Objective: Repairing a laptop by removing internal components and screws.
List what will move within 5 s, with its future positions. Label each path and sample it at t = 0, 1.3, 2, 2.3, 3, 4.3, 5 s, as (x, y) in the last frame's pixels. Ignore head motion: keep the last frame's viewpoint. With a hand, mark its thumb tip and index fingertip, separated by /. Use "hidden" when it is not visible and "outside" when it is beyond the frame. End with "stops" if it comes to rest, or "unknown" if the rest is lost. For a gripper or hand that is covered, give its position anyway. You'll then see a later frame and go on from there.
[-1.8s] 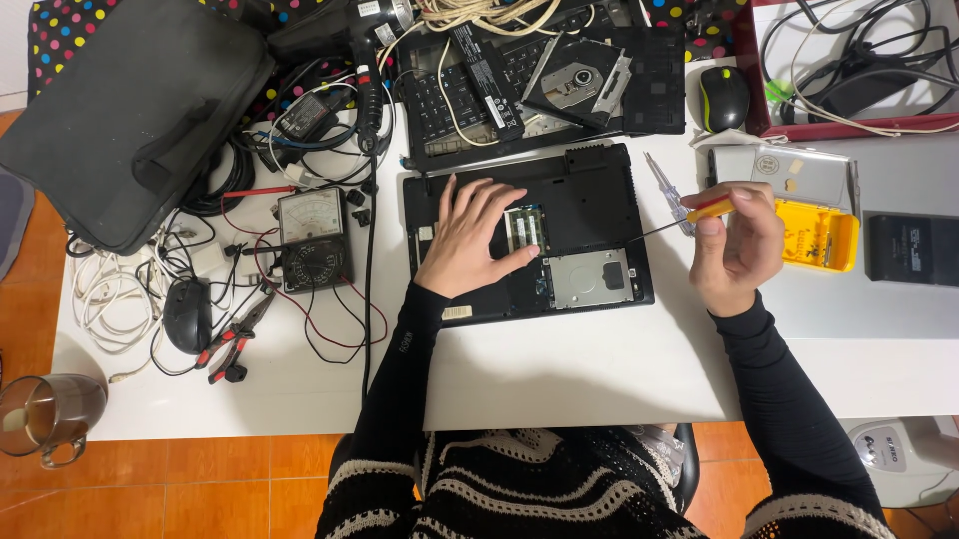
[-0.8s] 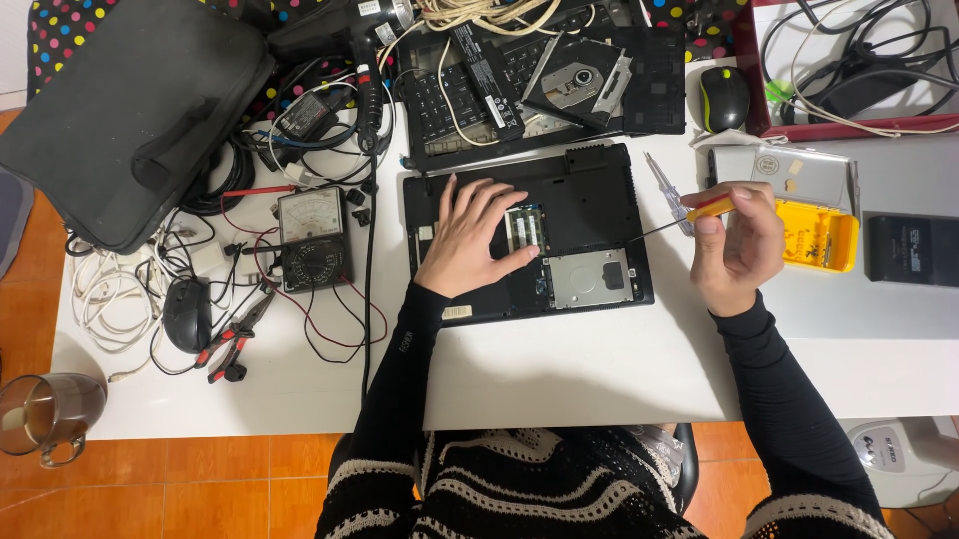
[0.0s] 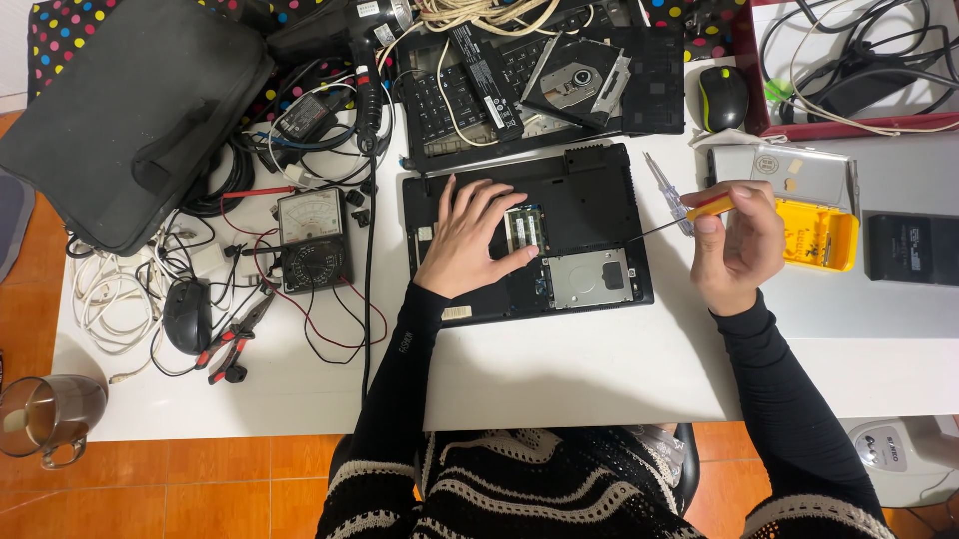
yellow and red screwdriver: (689, 216) (683, 218) (681, 221) (681, 219) (679, 219) (673, 224) (663, 234)
right hand: (701, 216)/(732, 188) (689, 220)/(721, 195) (683, 223)/(716, 200) (685, 219)/(718, 196) (686, 221)/(717, 194) (672, 228)/(710, 205) (662, 231)/(693, 203)

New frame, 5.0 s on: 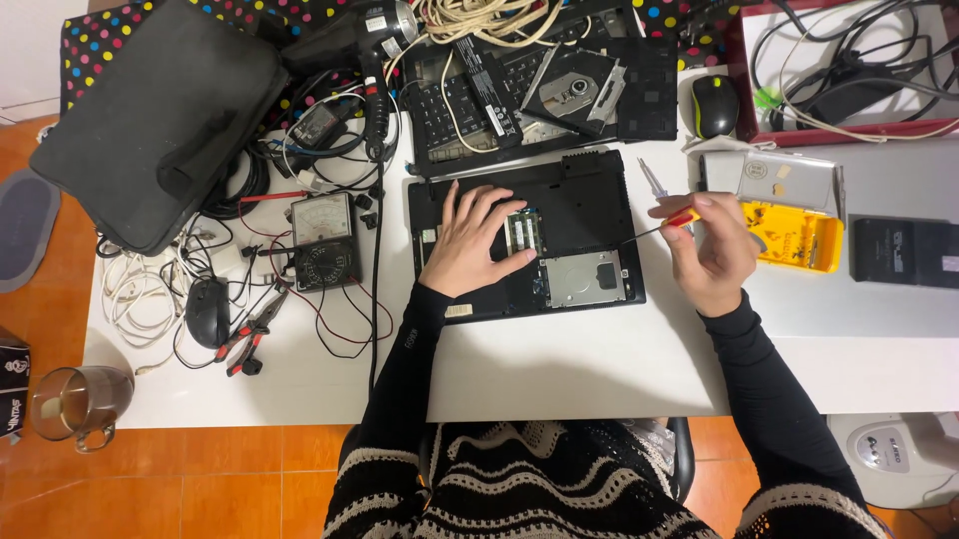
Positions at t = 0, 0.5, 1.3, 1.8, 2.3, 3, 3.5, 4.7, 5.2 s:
yellow and red screwdriver: (665, 225) (662, 222) (656, 231) (662, 223) (926, 174) (920, 224) (942, 215) (850, 150) (703, 197)
left hand: (532, 255)/(520, 204) (530, 257)/(517, 205) (526, 258)/(515, 210) (526, 259)/(515, 209) (544, 318)/(537, 265) (525, 351)/(522, 316) (528, 350)/(524, 317) (587, 230)/(582, 199) (573, 249)/(562, 215)
right hand: (664, 222)/(694, 194) (662, 220)/(696, 190) (655, 228)/(686, 198) (666, 227)/(697, 193) (918, 181)/outside outside outside (870, 149)/(952, 124) (737, 186)/(787, 161)

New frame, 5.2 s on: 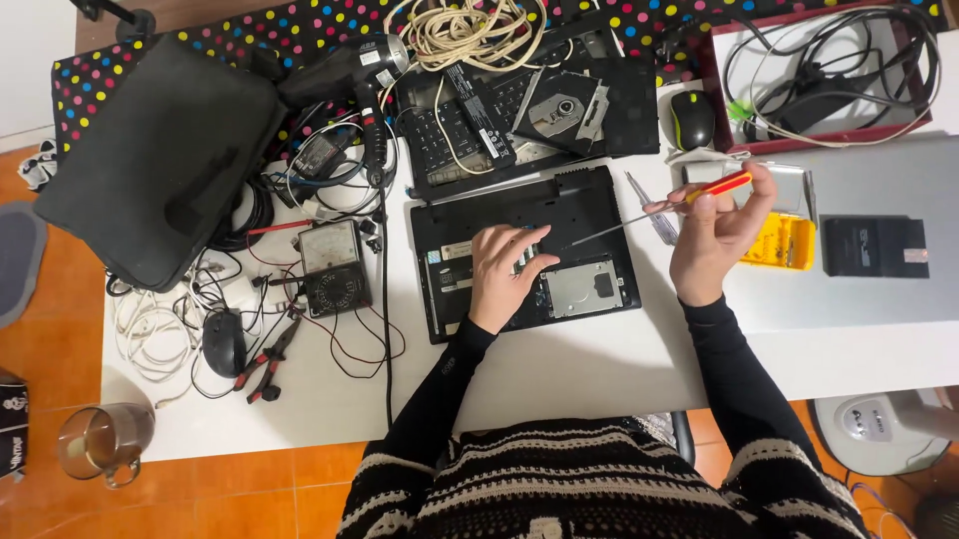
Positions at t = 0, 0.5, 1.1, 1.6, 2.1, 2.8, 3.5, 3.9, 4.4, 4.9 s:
yellow and red screwdriver: (674, 205) (664, 207) (658, 208) (656, 209) (658, 213) (654, 217) (644, 222) (646, 221) (655, 221) (675, 213)
left hand: (559, 259)/(547, 228) (556, 264)/(547, 243) (556, 268)/(549, 254) (555, 264)/(548, 255) (553, 260)/(548, 253) (547, 255)/(542, 248) (541, 248)/(536, 243) (545, 251)/(539, 245) (552, 251)/(546, 244) (565, 257)/(560, 247)
right hand: (703, 194)/(746, 169) (691, 199)/(728, 174) (685, 197)/(723, 172) (683, 200)/(722, 173) (682, 206)/(723, 179) (671, 210)/(716, 195) (665, 222)/(713, 193) (671, 220)/(717, 188) (674, 224)/(730, 191) (685, 211)/(744, 177)

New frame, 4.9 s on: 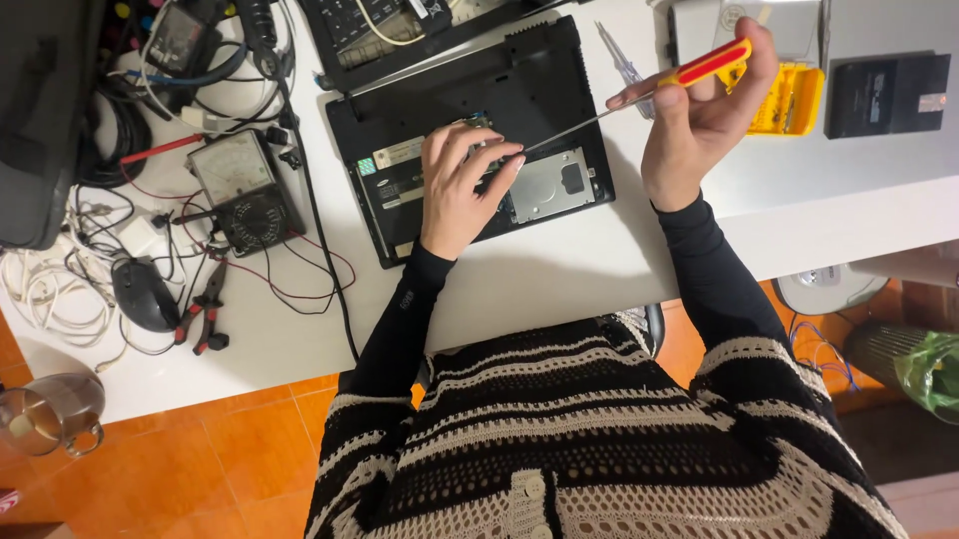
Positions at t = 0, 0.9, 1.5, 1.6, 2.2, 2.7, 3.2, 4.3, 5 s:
yellow and red screwdriver: (653, 91) (695, 184) (678, 191) (676, 191) (670, 197) (674, 194) (658, 192) (629, 197) (629, 191)
left hand: (518, 161)/(512, 149) (560, 227)/(562, 185) (557, 230)/(560, 189) (557, 229)/(560, 188) (556, 225)/(560, 188) (556, 226)/(560, 189) (549, 229)/(547, 187) (540, 231)/(536, 196) (541, 226)/(537, 191)
right hand: (666, 88)/(744, 32) (686, 193)/(759, 154) (668, 198)/(727, 163) (665, 200)/(724, 165) (658, 208)/(709, 173) (663, 204)/(713, 171) (657, 198)/(684, 160) (632, 195)/(664, 172) (637, 187)/(661, 165)

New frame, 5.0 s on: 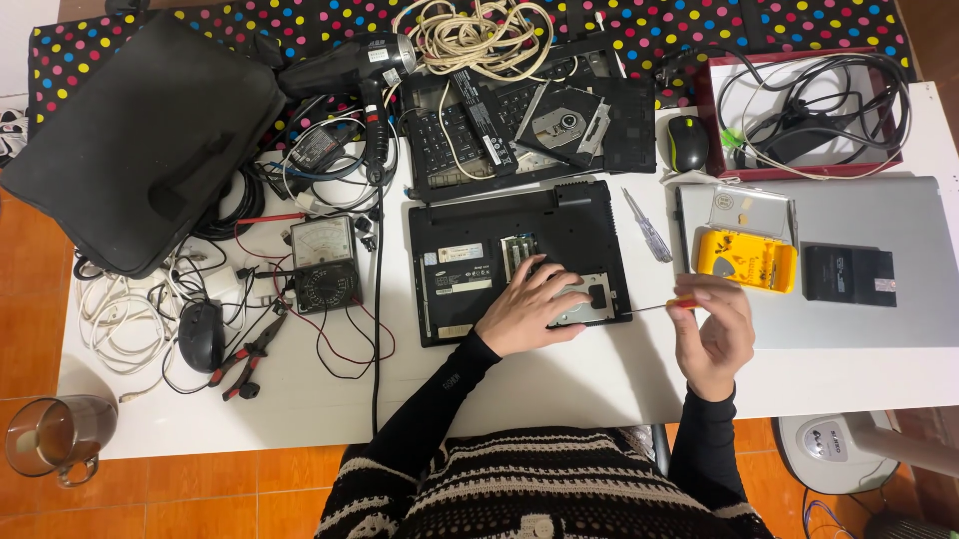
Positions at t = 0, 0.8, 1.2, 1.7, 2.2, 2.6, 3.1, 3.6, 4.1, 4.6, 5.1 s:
yellow and red screwdriver: (668, 305) (669, 308) (667, 310) (665, 311) (669, 310) (668, 310) (684, 310) (696, 307) (693, 310) (688, 298) (675, 310)
left hand: (583, 331)/(582, 302) (583, 330)/(581, 301) (582, 329)/(582, 300) (582, 328)/(581, 300) (582, 329)/(581, 300) (583, 328)/(583, 299) (590, 329)/(588, 300) (599, 322)/(602, 294) (599, 321)/(602, 294) (603, 324)/(610, 296) (587, 330)/(586, 299)
right hand: (674, 304)/(695, 289) (676, 310)/(696, 296) (672, 314)/(694, 298) (668, 315)/(685, 302) (680, 314)/(693, 298) (677, 314)/(694, 299) (686, 310)/(706, 301) (700, 314)/(715, 298) (685, 314)/(707, 302) (684, 315)/(693, 302) (663, 311)/(689, 303)

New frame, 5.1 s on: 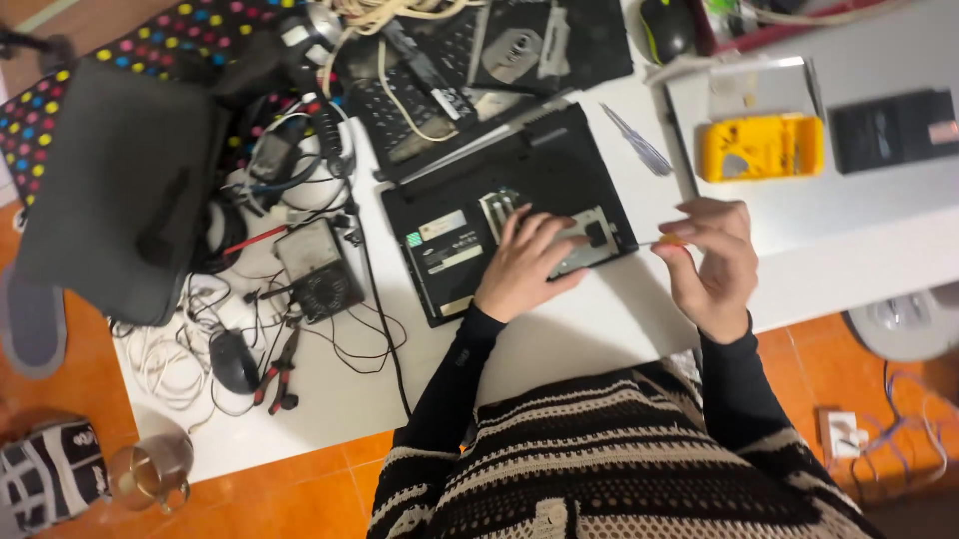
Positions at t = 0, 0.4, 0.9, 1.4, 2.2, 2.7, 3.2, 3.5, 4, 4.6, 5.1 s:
yellow and red screwdriver: (661, 241) (645, 247) (638, 241) (634, 243) (640, 242) (640, 241) (641, 241) (643, 237) stops
right hand: (649, 244)/(675, 230) (644, 247)/(654, 228) (649, 244)/(656, 218) (642, 243)/(650, 221) (651, 243)/(659, 218) (652, 242)/(661, 216) (650, 240)/(662, 219) (653, 240)/(667, 213) (654, 237)/(673, 207) stops

